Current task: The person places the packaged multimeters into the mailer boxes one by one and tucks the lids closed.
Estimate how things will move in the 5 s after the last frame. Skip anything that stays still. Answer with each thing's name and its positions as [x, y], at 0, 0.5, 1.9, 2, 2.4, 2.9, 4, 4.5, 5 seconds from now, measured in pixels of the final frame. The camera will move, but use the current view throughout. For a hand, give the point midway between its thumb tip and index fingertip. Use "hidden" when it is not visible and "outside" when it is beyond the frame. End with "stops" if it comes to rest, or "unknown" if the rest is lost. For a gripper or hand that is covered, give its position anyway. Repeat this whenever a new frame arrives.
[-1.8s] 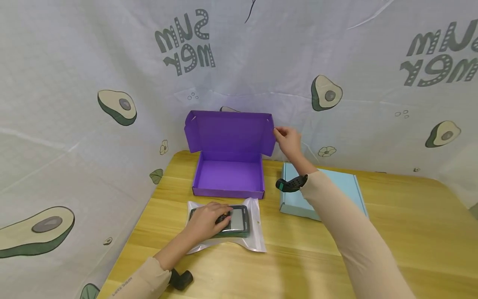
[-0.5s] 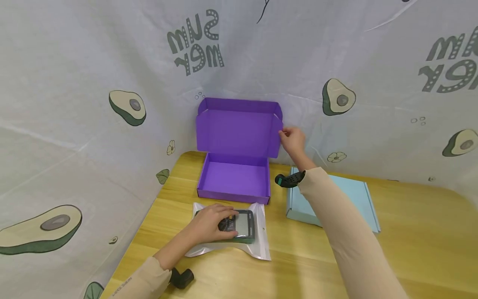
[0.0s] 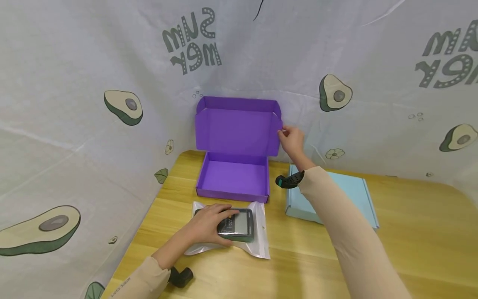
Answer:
multimeter in plastic pouch: [228, 228] [227, 227] [225, 232] [225, 232] [224, 234] [214, 226] [217, 189] [228, 171] [236, 174]
left hand: [245, 230] [244, 227] [243, 233] [242, 233] [242, 235] [228, 226] [228, 188] [239, 171] [248, 174]
right hand: [290, 128] [290, 129] [289, 160] [288, 161] [281, 171] [277, 185] [275, 194] stops

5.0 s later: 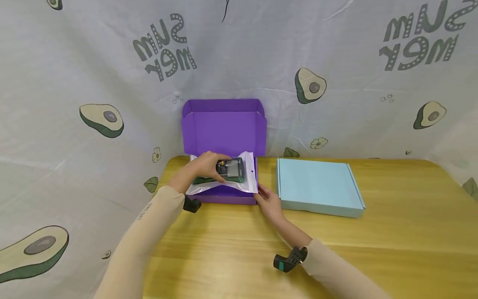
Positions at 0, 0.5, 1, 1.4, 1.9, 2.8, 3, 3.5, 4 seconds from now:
multimeter in plastic pouch: [223, 173] [223, 175] [226, 179] [223, 179] [221, 183] stops
left hand: [237, 172] [238, 175] [240, 180] [239, 181] [248, 164] [266, 128] [266, 127] [256, 119] [233, 114]
right hand: [265, 190] [264, 190] [265, 191] [265, 191] [266, 169] [285, 124] [285, 125] [272, 118] [266, 118]

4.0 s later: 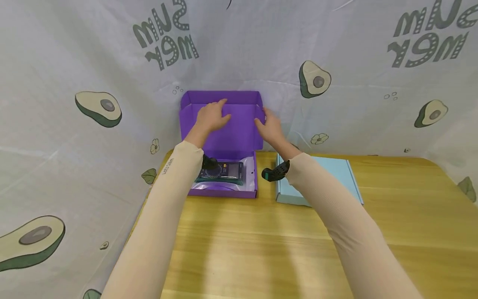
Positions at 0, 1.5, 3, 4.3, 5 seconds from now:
purple mailer box: [223, 149] [221, 154] [221, 171] [222, 176] [222, 177]
left hand: [235, 106] [189, 124] [192, 162] [191, 183] [194, 189]
right hand: [269, 112] [269, 130] [268, 163] [265, 184] [265, 193]

